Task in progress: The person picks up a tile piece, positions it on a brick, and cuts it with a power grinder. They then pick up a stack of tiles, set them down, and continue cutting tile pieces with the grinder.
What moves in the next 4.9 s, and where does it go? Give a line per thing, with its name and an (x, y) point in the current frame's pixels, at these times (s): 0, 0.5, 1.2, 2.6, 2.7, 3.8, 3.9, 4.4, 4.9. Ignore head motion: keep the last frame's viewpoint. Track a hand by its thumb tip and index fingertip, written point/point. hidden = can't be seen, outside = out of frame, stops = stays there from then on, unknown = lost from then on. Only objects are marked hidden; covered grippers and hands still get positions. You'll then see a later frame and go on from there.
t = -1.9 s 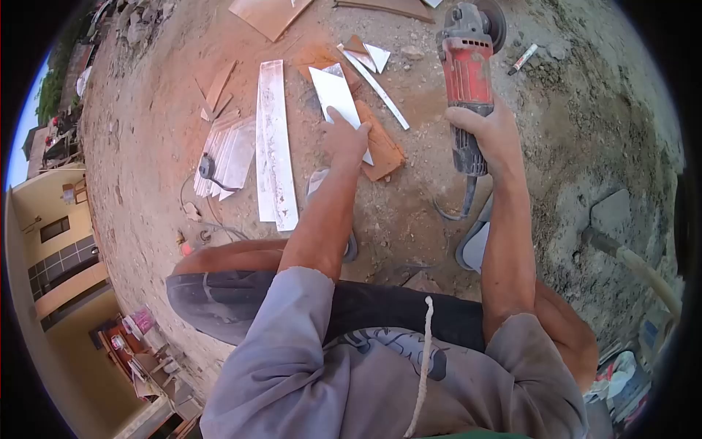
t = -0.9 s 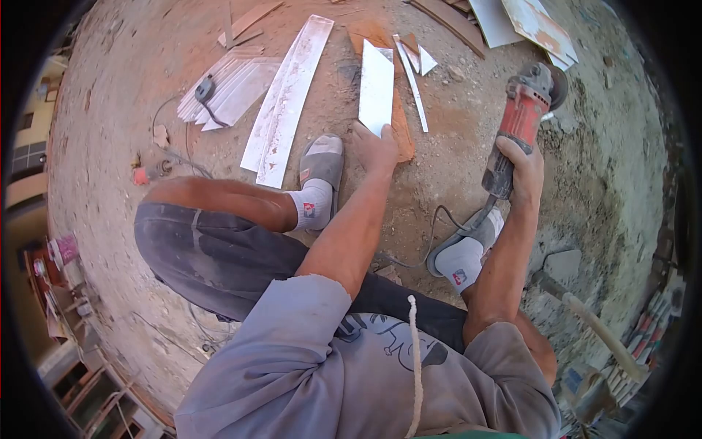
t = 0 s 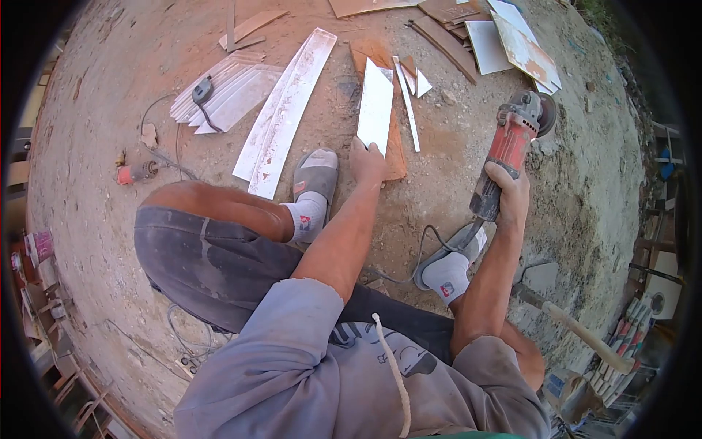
red angle grinder: (510, 148) (516, 150) (518, 154) (522, 154) (529, 154) (525, 158) (521, 149) (501, 125) (512, 137)
short white angled tile piece: (375, 108) (376, 107) (377, 100) (380, 102) (390, 101) (298, 90) (278, 108) (280, 117) (286, 119)
long white tile strip: (288, 111) (288, 111) (288, 111) (288, 111) (288, 111) (288, 111) (288, 111) (288, 111) (296, 88)
stained white tile with pointed end: (387, 74) (387, 74) (387, 74) (387, 73) (396, 71) (465, 92) stops
left hand: (372, 144)/(355, 138) (371, 146)/(351, 138) (389, 142)/(359, 115) (393, 129)/(363, 92) (401, 126)/(369, 92) (304, 123)/(282, 100) (286, 141)/(265, 118) (291, 152)/(260, 126) (289, 156)/(264, 127)
right hand: (492, 165)/(497, 154) (498, 167)/(501, 158) (499, 170)/(502, 161) (506, 171)/(508, 164) (510, 169)/(511, 163) (511, 164)/(510, 161) (506, 156)/(507, 154) (484, 136)/(487, 134) (494, 148)/(496, 145)

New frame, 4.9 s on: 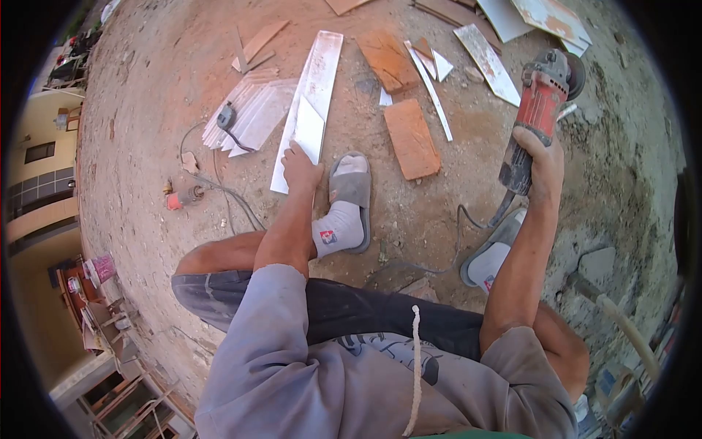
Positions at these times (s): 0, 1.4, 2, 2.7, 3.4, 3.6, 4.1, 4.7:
red angle grinder: (539, 113) (560, 127) (566, 134) (568, 141) (566, 147) (561, 143) (561, 144) (565, 150)
short white angled tile piece: (309, 130) (385, 102) (405, 106) stops
long white tile strip: (314, 97) (381, 70) (389, 70) stops
left hand: (320, 165)/(290, 141) (405, 120)/(368, 110) (429, 128)/(382, 114) (429, 133)/(381, 111) (431, 132)/(390, 126) (429, 133)/(387, 124) stops
right hand: (518, 131)/(523, 124) (542, 142)/(544, 134) (550, 147)/(550, 142) (550, 153)/(549, 150) (552, 157)/(550, 152) (547, 157)/(547, 151) (546, 159)/(544, 151) (551, 162)/(548, 155)

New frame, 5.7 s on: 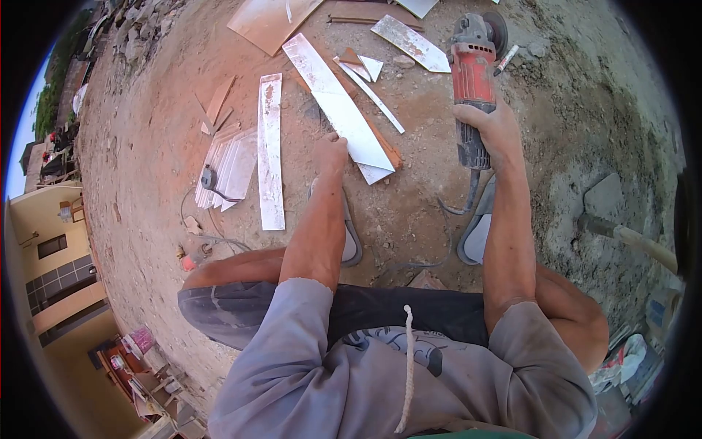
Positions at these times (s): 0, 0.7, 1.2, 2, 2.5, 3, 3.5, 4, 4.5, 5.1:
red angle grinder: (474, 83) (473, 81) (485, 86) (482, 86) (480, 85) (464, 81) (392, 91) (330, 100) (318, 102) (316, 103)
short white angled tile piece: (352, 130) (346, 112) (347, 113) (347, 115) (352, 132) (355, 132) (356, 133) (363, 149) stops
left hand: (342, 140)/(337, 138) (369, 122)/(322, 114) (368, 122)/(326, 113) (369, 121)/(329, 117) (342, 117)/(328, 122) (342, 121)/(338, 121) (343, 120)/(339, 120) (342, 125)/(337, 118) (339, 126)/(336, 123) (338, 130)/(334, 124)
right hand: (457, 109)/(467, 101) (459, 109)/(468, 102) (471, 108)/(477, 106) (466, 111)/(476, 104) (465, 110)/(472, 105) (451, 113)/(461, 101) (401, 119)/(408, 86) (354, 119)/(357, 100) (342, 119)/(346, 104) (340, 120)/(345, 106)

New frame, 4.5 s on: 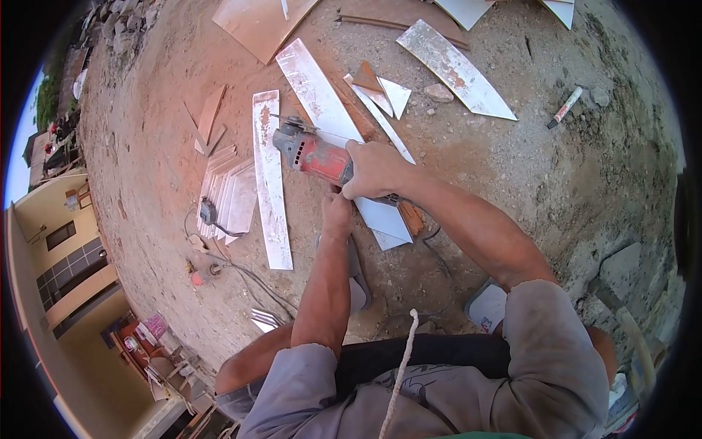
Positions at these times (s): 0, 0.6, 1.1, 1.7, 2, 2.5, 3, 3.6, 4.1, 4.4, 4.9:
red angle grinder: (324, 159) (321, 160) (322, 160) (323, 160) (325, 162) (337, 168) (344, 170) (354, 150) (348, 156) (347, 159) (363, 135)
short white angled tile piece: (377, 213) (377, 212) (376, 212) (375, 211) (377, 211) (380, 214) (380, 213) (364, 186) (397, 226) (395, 224) (361, 173)
left hand: (351, 181)/(347, 168) (350, 184)/(346, 169) (350, 183)/(345, 170) (351, 179)/(344, 165) (350, 183)/(344, 168) (351, 179)/(346, 167) (350, 178)/(343, 167) (390, 186)/(338, 167) (387, 177)/(370, 166) (391, 175)/(362, 154) (391, 186)/(341, 166)
right hand: (354, 191)/(360, 158) (352, 192)/(359, 159) (351, 191)/(358, 159) (351, 193)/(359, 159) (355, 194)/(363, 161) (369, 201)/(375, 168) (379, 206)/(383, 172) (382, 196)/(391, 151) (382, 204)/(389, 158) (381, 207)/(388, 159) (391, 186)/(396, 135)

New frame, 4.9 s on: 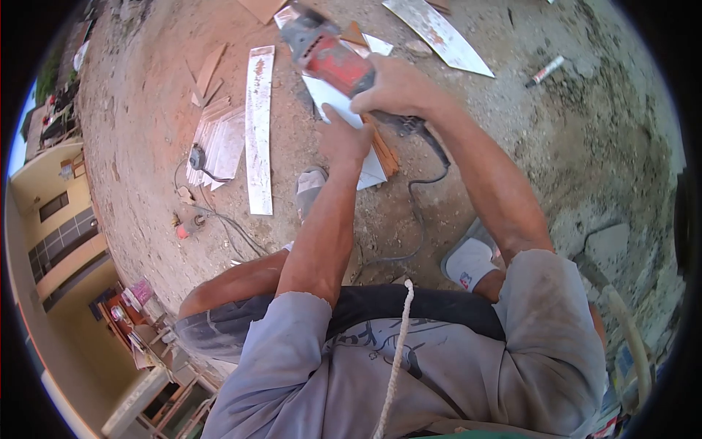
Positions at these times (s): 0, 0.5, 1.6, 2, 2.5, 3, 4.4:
red angle grinder: (338, 66) (377, 39) (327, 90) (311, 94) (309, 95) (309, 96) (331, 105)
short white angled tile piece: (340, 112) (338, 110) (370, 164) stops
left hand: (367, 125)/(323, 106) (367, 129)/(321, 110) (362, 127)/(325, 108) (361, 125)/(340, 116) (361, 127)/(336, 121) (365, 126)/(338, 119) (356, 131)/(329, 117)
right hand: (359, 107)/(370, 71) (386, 77)/(392, 47) (352, 123)/(362, 96) (336, 125)/(344, 106) (333, 128)/(342, 106) (334, 126)/(341, 110) (358, 139)/(365, 118)

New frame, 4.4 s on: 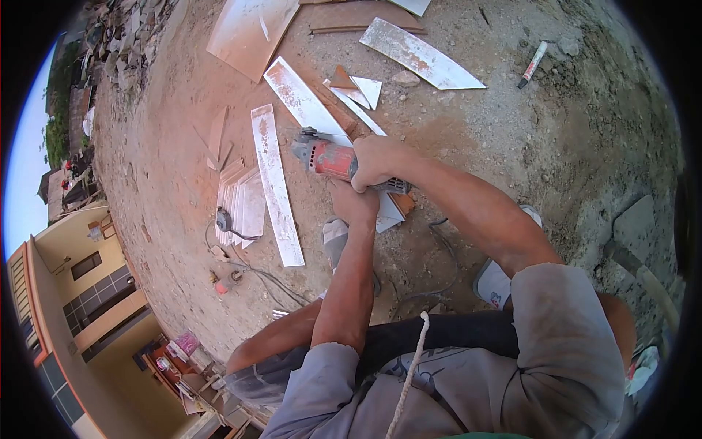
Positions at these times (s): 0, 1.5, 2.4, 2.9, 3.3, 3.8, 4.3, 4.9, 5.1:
red angle grinder: (335, 160) (342, 160) (361, 165) (380, 141) (392, 129) (337, 162) (317, 156) stops
short white angled tile piece: (386, 209) (387, 208) (385, 209) (323, 179) (304, 189) (311, 194) stops
long white tile strip: (316, 116) (316, 116) (316, 116) (316, 116) (316, 116) (334, 203) (302, 134) stops
left hand: (366, 177)/(337, 168) (370, 175)/(341, 175) (372, 176)/(339, 172) (349, 182)/(306, 180) (318, 193)/(293, 192) (372, 200)/(366, 209) stops
right hand: (366, 189)/(370, 164) (375, 188)/(378, 160) (394, 192)/(395, 162) (410, 185)/(413, 151) (404, 179)/(411, 147) (362, 192)/(365, 152) (346, 179)/(347, 151) stops

